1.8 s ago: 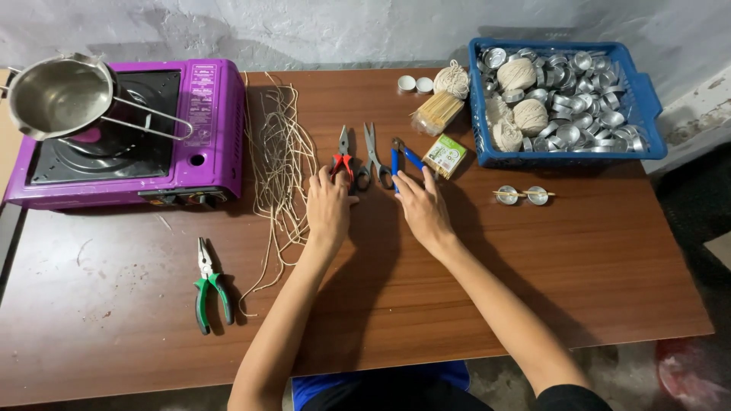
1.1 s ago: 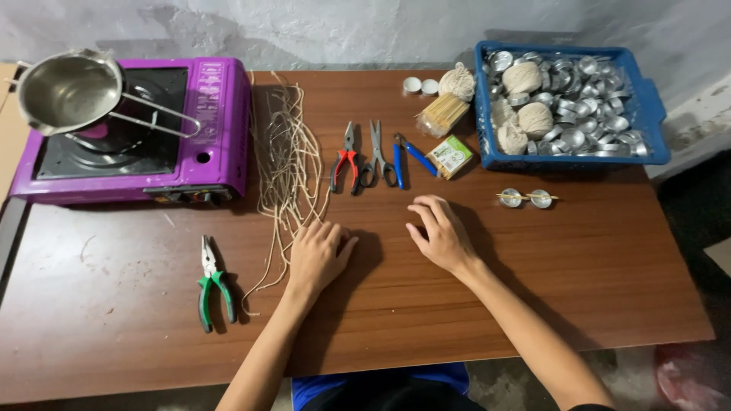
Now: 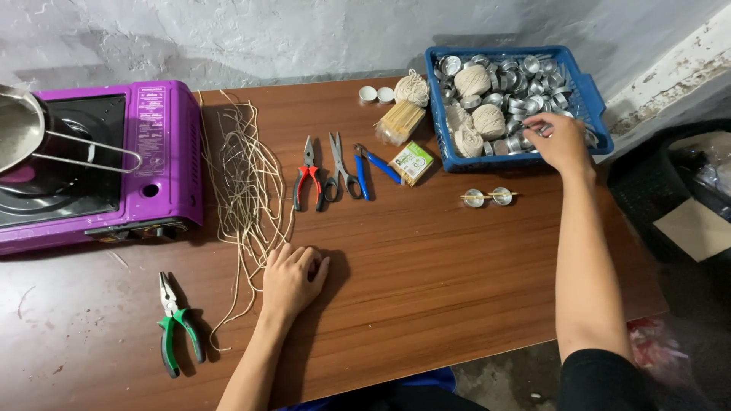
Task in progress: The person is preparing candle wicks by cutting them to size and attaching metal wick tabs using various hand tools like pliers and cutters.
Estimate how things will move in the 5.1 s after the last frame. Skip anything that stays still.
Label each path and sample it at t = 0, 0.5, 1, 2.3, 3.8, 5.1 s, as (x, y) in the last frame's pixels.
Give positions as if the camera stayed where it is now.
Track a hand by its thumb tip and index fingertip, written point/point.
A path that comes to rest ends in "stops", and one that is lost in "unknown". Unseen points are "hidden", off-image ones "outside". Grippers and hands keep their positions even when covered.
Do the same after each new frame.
aluminium tealight cup: (541, 129) (539, 127) (492, 148) (374, 255) stops
long strand of wick string: (234, 312) (234, 312) (234, 312) (247, 282) (237, 290) (254, 309)
left hand: (327, 261)/(315, 263) (326, 261)/(315, 264) (324, 258)/(311, 268) (244, 279)/(234, 286) (224, 263)/(220, 265) (307, 248)/(307, 245)
right hand: (525, 136)/(524, 124) (527, 132)/(524, 126) (490, 145)/(495, 135) (384, 243)/(384, 236) (386, 246)/(381, 237) (328, 266)/(323, 260)

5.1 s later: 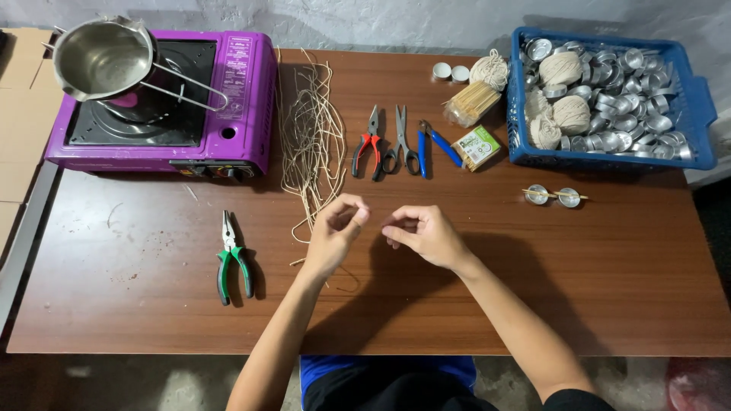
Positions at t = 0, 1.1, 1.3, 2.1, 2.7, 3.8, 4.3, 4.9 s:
long strand of wick string: (311, 257) (306, 248) (314, 224) (292, 258) stops
left hand: (367, 211)/(368, 207) (298, 241)/(291, 236) (320, 230)/(310, 224) (378, 214)/(369, 207) (378, 216)/(373, 206) stops
right hand: (385, 231)/(381, 224) (377, 250)/(380, 248) (406, 213)/(404, 220) (469, 146)/(484, 129) (487, 151)/(489, 137) (480, 177)/(482, 180) (474, 174)/(485, 178) (480, 178)/(485, 183)

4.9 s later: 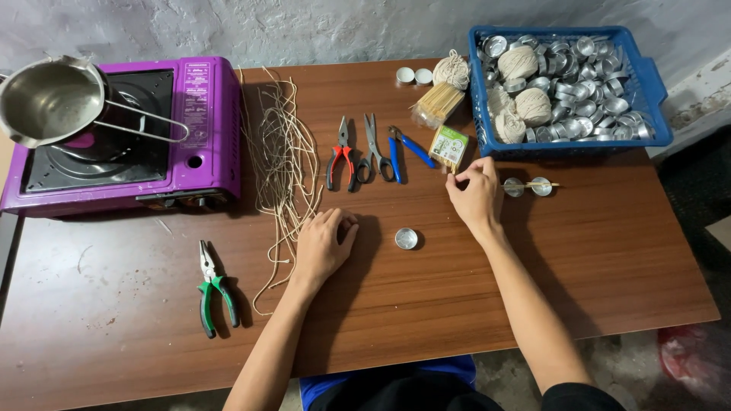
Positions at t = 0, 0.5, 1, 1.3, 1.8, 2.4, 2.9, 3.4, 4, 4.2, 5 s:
wooden toothpick: hidden hidden hidden hidden hidden hidden hidden hidden (460, 175) (465, 178) (434, 225)
right hand: (452, 178)/(458, 182) (452, 181)/(459, 185) (454, 176)/(461, 178) (453, 178)/(458, 180) (452, 176)/(457, 179) (453, 181)/(459, 183) (456, 182)/(461, 185) (459, 184)/(464, 185) (459, 180)/(466, 181) (467, 189)/(471, 189) (453, 184)/(458, 185)

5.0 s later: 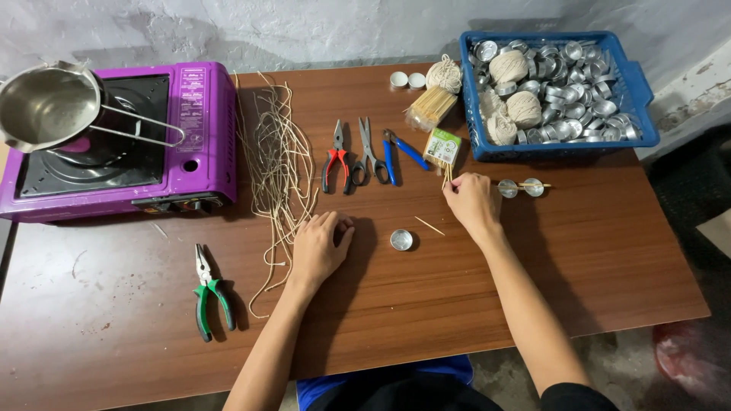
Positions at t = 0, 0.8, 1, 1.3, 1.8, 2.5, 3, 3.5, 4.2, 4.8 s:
wooden toothpick: hidden hidden hidden (454, 174) (444, 203) (424, 221) (423, 216) (424, 220) hidden hidden
left hand: (352, 233)/(347, 225) (352, 233)/(347, 225) (351, 234)/(347, 226) (351, 233)/(347, 225) (353, 233)/(348, 225) (340, 228)/(332, 221) (333, 224)/(330, 218) (337, 224)/(331, 218) (394, 245)/(387, 236) (383, 235)/(379, 229)
right hand: (447, 186)/(452, 187) (450, 176)/(453, 177) (451, 176)/(455, 178) (457, 182)/(461, 185) (460, 217)/(463, 222) (435, 229)/(435, 225) (437, 231)/(440, 225) (436, 230)/(444, 232) (389, 247)/(390, 243) (383, 241)/(381, 234)

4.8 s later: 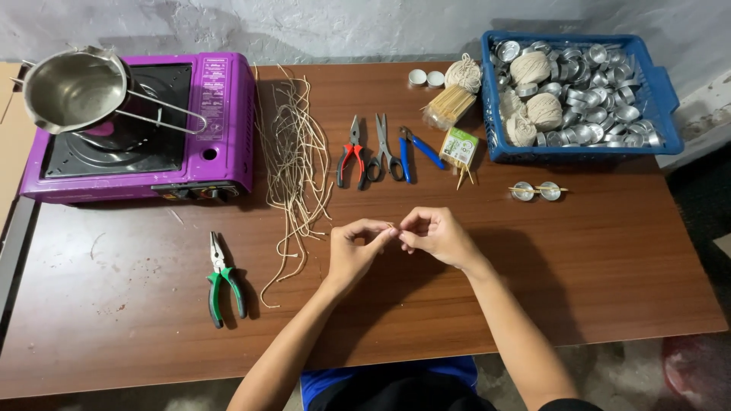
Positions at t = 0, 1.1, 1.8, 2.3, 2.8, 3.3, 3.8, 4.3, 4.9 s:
left hand: (398, 232)/(394, 226) (363, 260)/(358, 244) (359, 248)/(349, 237) (348, 254)/(343, 250) (382, 222)/(384, 216) (394, 228)/(397, 217) (395, 224)/(393, 215) (402, 228)/(399, 220) (403, 226)/(399, 217)
right hand: (398, 239)/(396, 231) (406, 224)/(403, 221) (410, 221)/(406, 218) (410, 221)/(406, 220) (405, 225)/(401, 211) (406, 221)/(402, 213) (403, 229)/(398, 221) stops

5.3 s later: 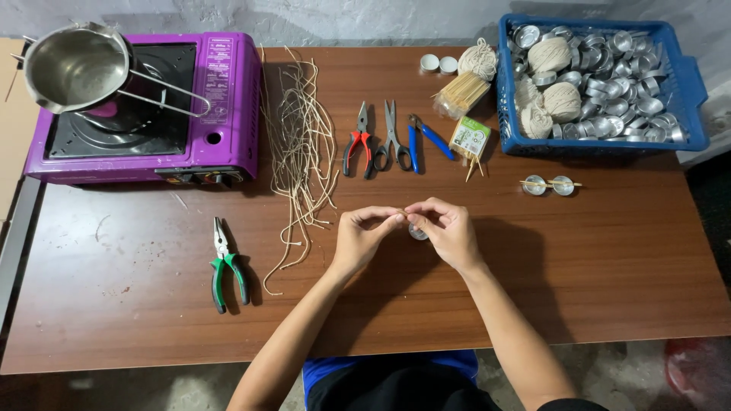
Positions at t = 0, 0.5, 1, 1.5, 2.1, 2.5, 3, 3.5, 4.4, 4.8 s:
wooden toothpick: hidden hidden hidden hidden hidden hidden (404, 210) (395, 228) (397, 222) (390, 235)
wooden toothpick: hidden hidden hidden hidden hidden hidden (405, 210) (395, 229) (397, 223) (390, 236)
left hand: (409, 220)/(404, 210) (405, 218)/(403, 213) (400, 217)/(399, 213) (399, 215)/(398, 212) (404, 221)/(404, 217) (401, 216)/(401, 213) (402, 227)/(404, 219) (390, 219)/(390, 214) (380, 218)/(381, 221) (384, 223)/(382, 221)
right hand: (407, 215)/(406, 210) (409, 214)/(400, 219) (403, 214)/(398, 214) (402, 216)/(399, 212) (405, 213)/(402, 212) (405, 213)/(403, 212) (409, 209)/(409, 209) (399, 225)/(400, 227) (404, 219)/(402, 220) (394, 235)/(396, 233)

